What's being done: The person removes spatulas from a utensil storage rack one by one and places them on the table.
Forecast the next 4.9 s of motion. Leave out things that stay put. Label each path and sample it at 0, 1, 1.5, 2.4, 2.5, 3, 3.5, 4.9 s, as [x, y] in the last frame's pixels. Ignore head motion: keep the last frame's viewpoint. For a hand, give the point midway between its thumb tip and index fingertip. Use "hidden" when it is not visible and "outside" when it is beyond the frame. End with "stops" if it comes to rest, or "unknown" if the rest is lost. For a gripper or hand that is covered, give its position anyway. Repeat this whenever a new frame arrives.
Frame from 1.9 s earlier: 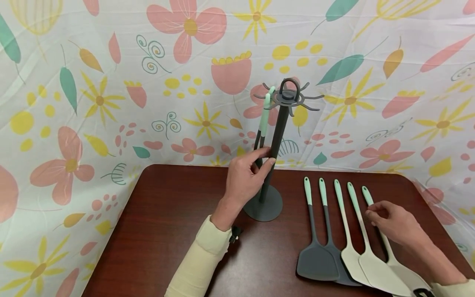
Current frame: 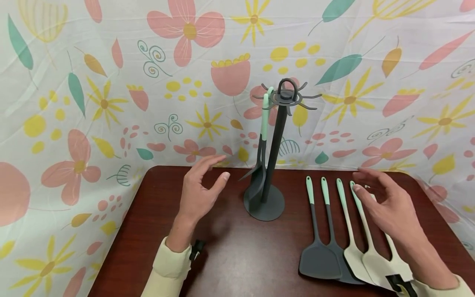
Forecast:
left hand: [236, 166] [236, 166] [239, 169] [249, 166] [250, 166] [256, 162] [263, 152] [275, 138]
right hand: [363, 178] [323, 169] [305, 158] [282, 151] stops

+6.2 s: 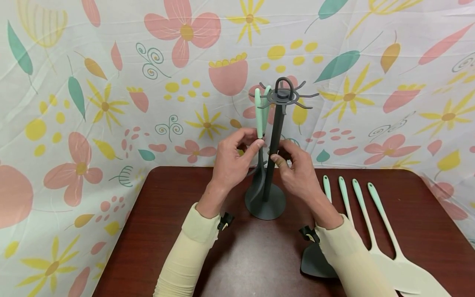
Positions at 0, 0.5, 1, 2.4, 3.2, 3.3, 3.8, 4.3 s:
dark gray spatula with mint handle: [261, 152] [260, 152] [254, 154] [238, 175] [226, 192] [225, 196] [221, 209] [221, 213]
left hand: [271, 139] [269, 139] [263, 141] [248, 160] [235, 174] [234, 177] [230, 189] [230, 192]

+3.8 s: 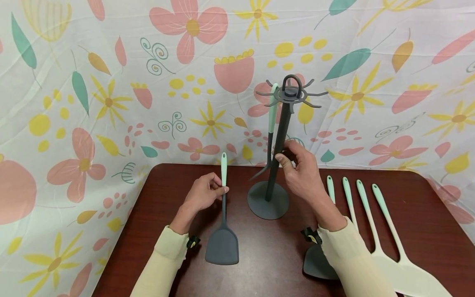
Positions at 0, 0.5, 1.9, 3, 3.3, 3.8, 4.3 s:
left hand: [233, 188] [233, 191] [234, 196] [234, 194] [242, 185] [255, 171] [267, 153]

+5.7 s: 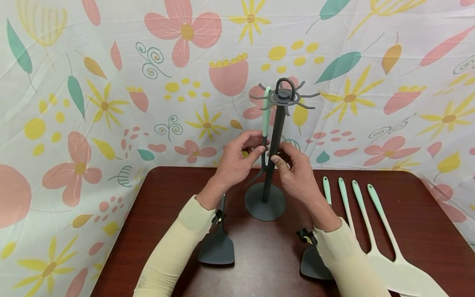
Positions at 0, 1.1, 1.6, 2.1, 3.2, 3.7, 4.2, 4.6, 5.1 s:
dark gray spatula with mint handle: [264, 143] [259, 138] [252, 138] [243, 145] [213, 172] [196, 189] [188, 207] [188, 216] [190, 219]
left hand: [273, 142] [268, 138] [262, 138] [251, 144] [222, 165] [206, 178] [199, 195] [199, 203] [200, 205]

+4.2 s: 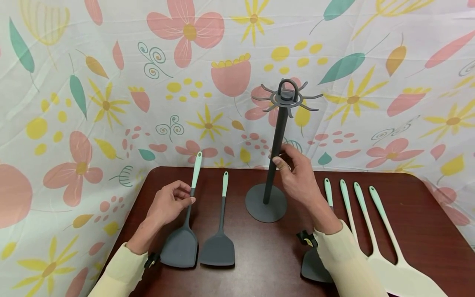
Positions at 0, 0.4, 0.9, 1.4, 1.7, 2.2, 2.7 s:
dark gray spatula with mint handle: [189, 208] [189, 216] [190, 219] stops
left hand: [200, 195] [200, 204] [201, 205] [201, 207] [201, 208] [201, 209] [198, 206]

